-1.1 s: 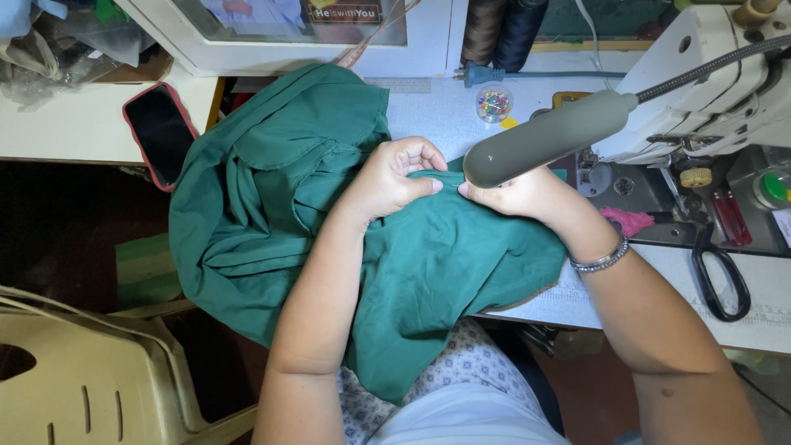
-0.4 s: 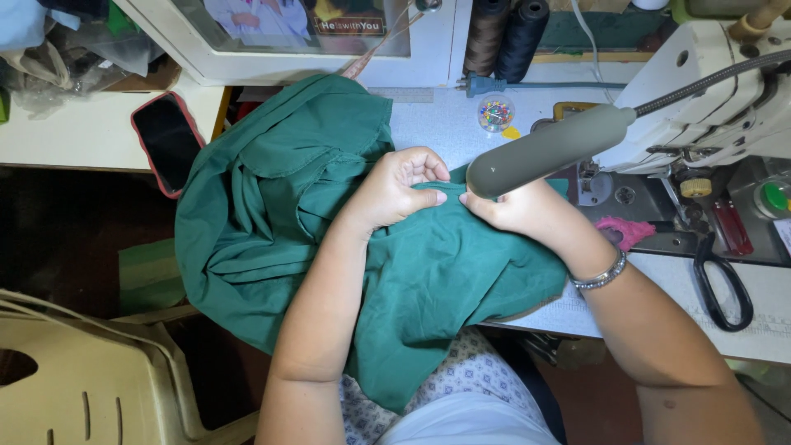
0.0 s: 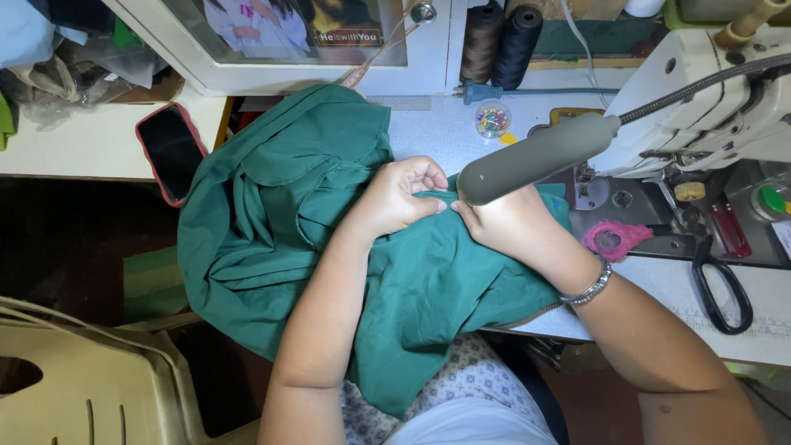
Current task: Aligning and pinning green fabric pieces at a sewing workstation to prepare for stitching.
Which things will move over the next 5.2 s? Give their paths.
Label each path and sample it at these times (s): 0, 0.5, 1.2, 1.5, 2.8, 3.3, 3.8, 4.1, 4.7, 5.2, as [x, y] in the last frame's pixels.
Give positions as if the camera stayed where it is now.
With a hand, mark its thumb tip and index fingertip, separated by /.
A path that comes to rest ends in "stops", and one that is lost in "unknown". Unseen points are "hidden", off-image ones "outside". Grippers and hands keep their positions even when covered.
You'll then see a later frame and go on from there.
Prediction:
left hand: [442, 206]/[446, 184] [430, 192]/[441, 188] [442, 208]/[445, 195] [443, 208]/[446, 195] [430, 196]/[439, 175] [435, 205]/[434, 201] [439, 201]/[438, 194] [434, 193]/[435, 179] stops
right hand: [456, 194]/[477, 209] [453, 196]/[462, 198] [453, 206]/[459, 204] [452, 205]/[458, 205] [458, 195]/[459, 198] [466, 192]/[474, 205] [469, 186]/[500, 210] [463, 182]/[482, 201] [457, 189]/[488, 207] [455, 185]/[470, 199]

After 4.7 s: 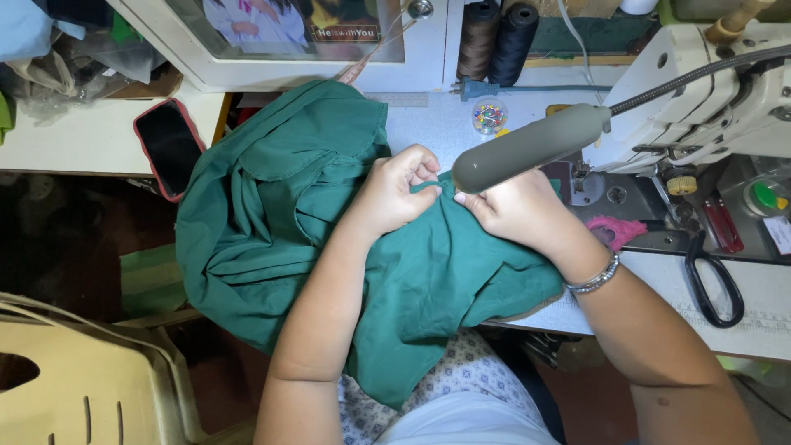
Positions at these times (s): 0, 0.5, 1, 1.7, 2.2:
green fabric garment: [371, 245] [370, 244] [370, 242] [365, 242] [370, 263]
left hand: [434, 189]/[436, 171] [431, 185]/[438, 169] [437, 191]/[440, 182] [397, 159]/[399, 145] [419, 321]/[420, 295]
right hand: [455, 183]/[486, 201] [453, 179]/[468, 193] [452, 191]/[454, 192] [466, 200]/[471, 203] [495, 226]/[491, 226]

